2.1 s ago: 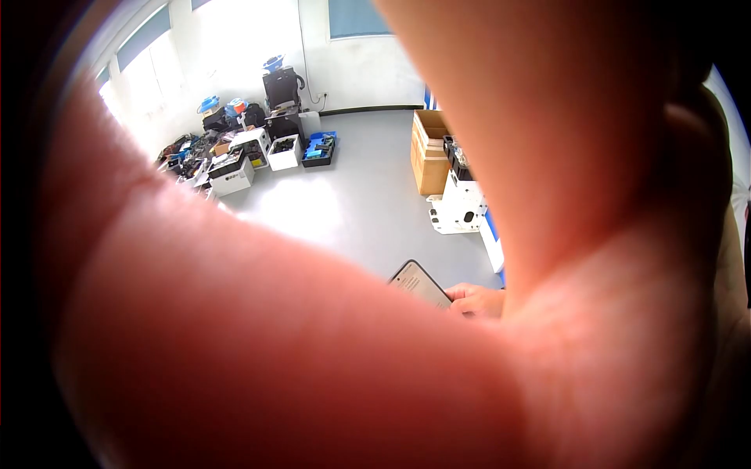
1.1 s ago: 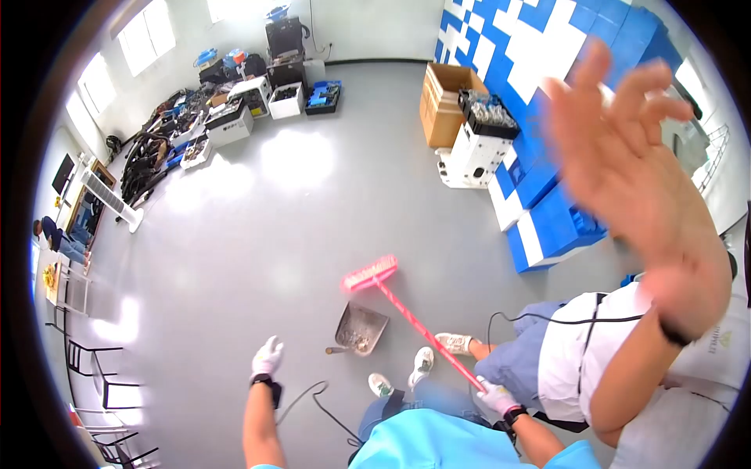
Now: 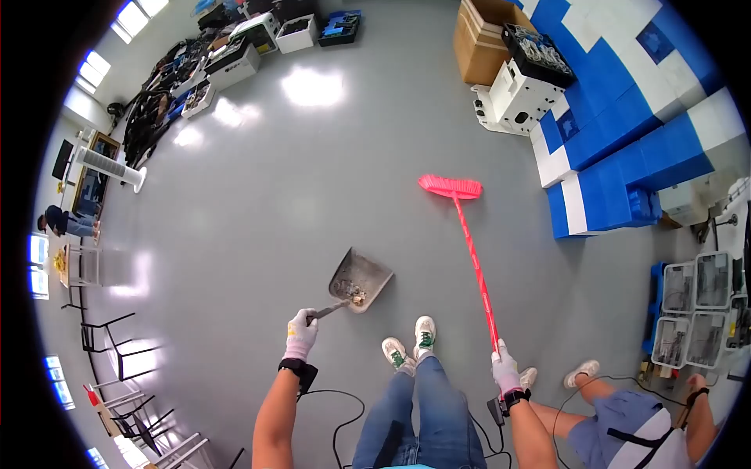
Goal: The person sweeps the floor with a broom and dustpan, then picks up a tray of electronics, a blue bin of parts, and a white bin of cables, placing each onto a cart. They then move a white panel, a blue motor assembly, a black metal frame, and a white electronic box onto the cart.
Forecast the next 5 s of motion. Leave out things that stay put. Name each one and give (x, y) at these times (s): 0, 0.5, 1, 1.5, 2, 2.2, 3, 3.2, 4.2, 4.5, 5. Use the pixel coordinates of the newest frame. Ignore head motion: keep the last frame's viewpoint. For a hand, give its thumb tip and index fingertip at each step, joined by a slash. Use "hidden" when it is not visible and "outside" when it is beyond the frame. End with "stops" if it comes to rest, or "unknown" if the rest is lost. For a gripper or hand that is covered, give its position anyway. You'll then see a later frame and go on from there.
pink broom with red handle: (476, 265) (433, 274) (339, 325) (382, 299) (344, 337) (395, 330) (448, 354) (518, 332) (453, 358) (410, 357) (427, 363)
gray long-handled dustpan: (358, 283) (348, 257) (325, 262) (314, 273) (318, 272) (323, 280) (354, 290) (393, 293) (408, 294) (388, 290) (377, 296)
left hand: (315, 320)/(313, 313) (298, 286)/(298, 280) (294, 286)/(300, 281) (284, 293)/(290, 290) (283, 294)/(289, 292) (284, 300)/(290, 298) (304, 309)/(310, 308) (335, 310)/(343, 309) (365, 315)/(369, 313) (352, 312)/(357, 309) (325, 332)/(332, 329)
right hand: (495, 354)/(501, 342) (437, 388)/(451, 371) outside/(391, 461) (380, 400)/(396, 383) outside/(368, 466) (380, 448)/(398, 434) outside/(432, 458) (481, 406)/(497, 395) (425, 468)/(441, 453) (389, 462)/(403, 448) outside

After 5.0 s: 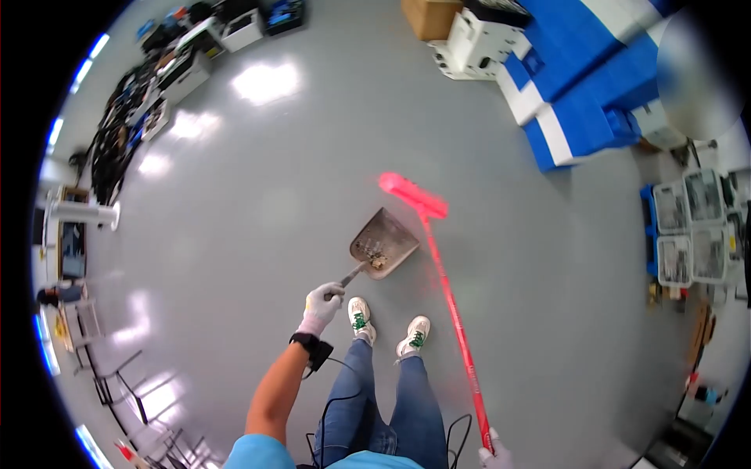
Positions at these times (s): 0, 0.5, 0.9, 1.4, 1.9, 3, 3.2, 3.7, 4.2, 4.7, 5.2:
pink broom with red handle: (452, 305) (481, 258) (400, 231) (371, 311) (439, 351) (391, 386) (432, 340) (436, 302) (446, 342) (453, 385) (464, 420)
gray long-handled dustpan: (383, 245) (354, 243) (295, 289) (294, 380) (357, 443) (399, 468) (390, 461) (377, 424) (382, 398) (390, 405) (401, 411)
left hand: (336, 297)/(342, 292) (340, 307)/(339, 297) (296, 365)/(294, 356) (318, 444)/(314, 440) outside outside outside (414, 465)/(408, 461) (407, 430)/(405, 425) (403, 438)/(400, 432) (410, 440)/(407, 435)
right hand: (486, 453)/(494, 429) (538, 399)/(544, 373) (478, 331)/(478, 304) (465, 357)/(457, 337) (567, 344)/(551, 336) (490, 347)/(473, 346) (561, 297)/(542, 295) (583, 296)/(568, 284) (559, 373)/(552, 358) (579, 400)/(570, 385) (579, 428)/(570, 417)

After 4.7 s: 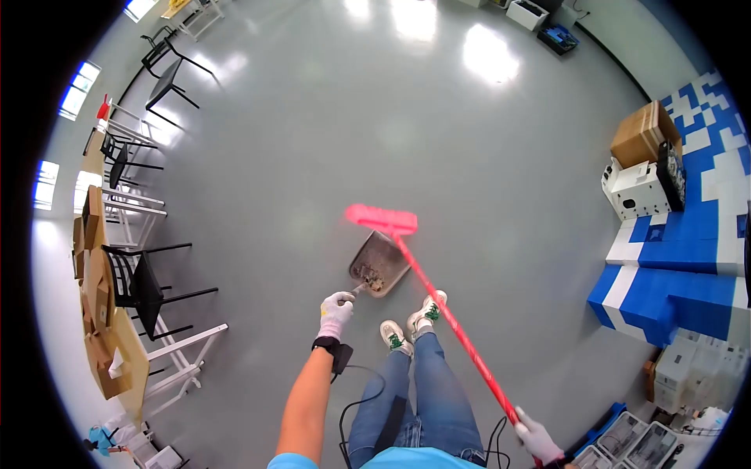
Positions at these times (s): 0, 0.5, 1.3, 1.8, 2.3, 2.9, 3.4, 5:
pink broom with red handle: (442, 307) (421, 336) (502, 270) (552, 232) (555, 146) (546, 72) (507, 3) outside
gray long-handled dustpan: (379, 266) (374, 284) (444, 181) (486, 113) (472, 45) outside outside outside
left hand: (346, 304)/(351, 298) (343, 317)/(347, 310) (401, 201)/(402, 194) (451, 107)/(449, 101) unknown
right hand: (519, 427)/(520, 408) (499, 453)/(496, 438) (550, 381)/(557, 365) (633, 304)/(637, 292) unknown

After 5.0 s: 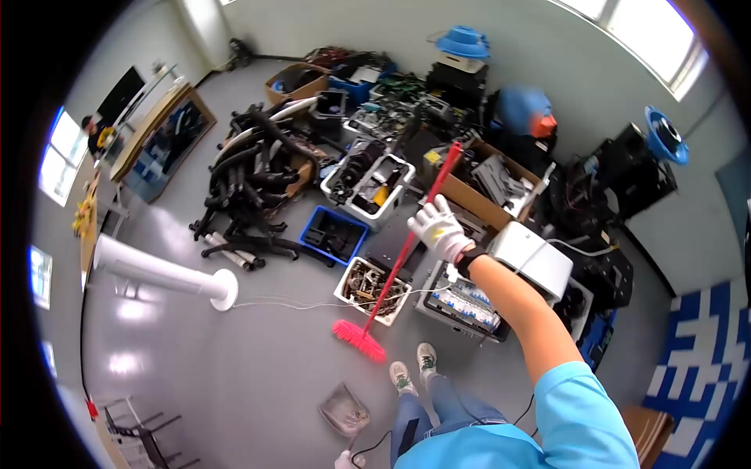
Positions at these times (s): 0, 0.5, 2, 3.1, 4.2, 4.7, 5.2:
pink broom with red handle: (399, 263) (417, 247) (417, 247) hidden hidden hidden hidden
black tray of blue electronics: (595, 345) (595, 345) (595, 345) (595, 348) (595, 366) (615, 409) (610, 465)
left hand: (355, 454)/(355, 455) (370, 376)/(370, 377) (622, 319)/(619, 318) (609, 324)/(605, 320) (599, 334)/(592, 338) (641, 390)/(634, 390) (639, 450)/(633, 451)
right hand: (423, 231)/(417, 223) outside (615, 435)/(612, 435) (578, 372)/(574, 373) (596, 392)/(587, 395) (593, 430)/(585, 427) outside

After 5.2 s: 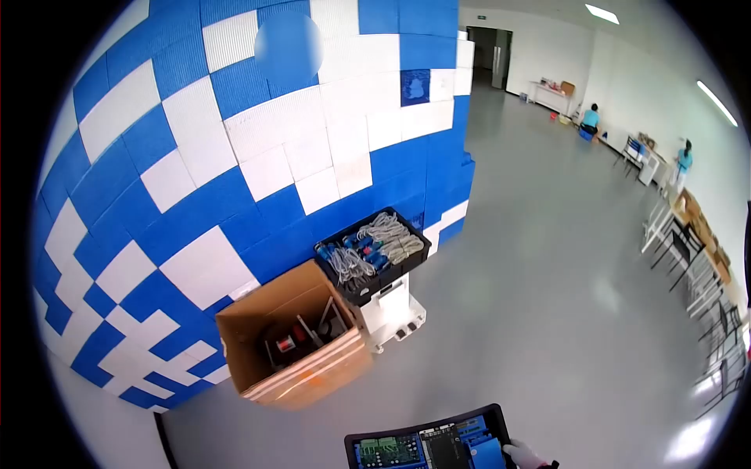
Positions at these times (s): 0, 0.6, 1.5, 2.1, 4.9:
black tray of blue electronics: (432, 453) (501, 304) (472, 245) (469, 264) hidden
left hand: (350, 458)/(365, 461) (448, 293)/(454, 295) (446, 255)/(445, 264) (446, 296)/(443, 299) (608, 450)/(609, 444)
right hand: (503, 444)/(498, 442) (548, 296)/(545, 297) (500, 236)/(497, 239) (491, 243)/(489, 247) (372, 366)/(373, 363)

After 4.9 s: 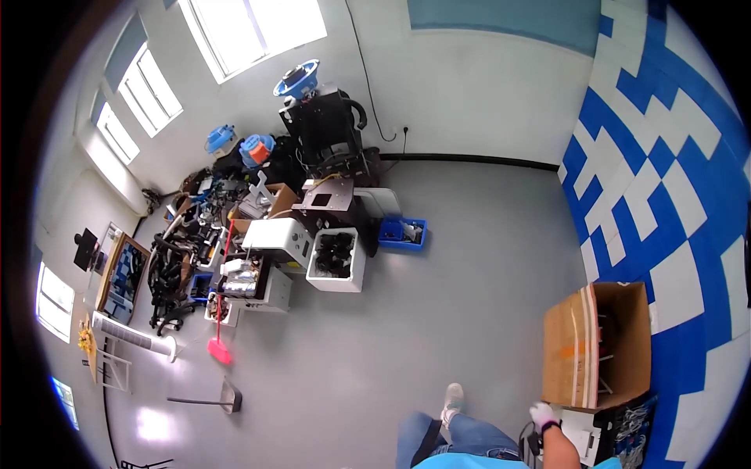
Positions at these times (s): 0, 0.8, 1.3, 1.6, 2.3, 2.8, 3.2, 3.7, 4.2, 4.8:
blue bin of metal parts: (402, 233) (402, 233) (402, 233) (402, 233) (407, 238) (431, 250) (445, 329) outside outside outside
left hand: outside (329, 265)/(329, 267) (369, 221)/(368, 222) (381, 232)/(377, 229) (387, 229)/(386, 229) (420, 219)/(421, 221) unknown
right hand: (532, 408)/(533, 407) (488, 296)/(489, 296) (451, 206)/(454, 210) (429, 228)/(433, 230) (429, 244)/(431, 244) (436, 277)/(436, 285) unknown

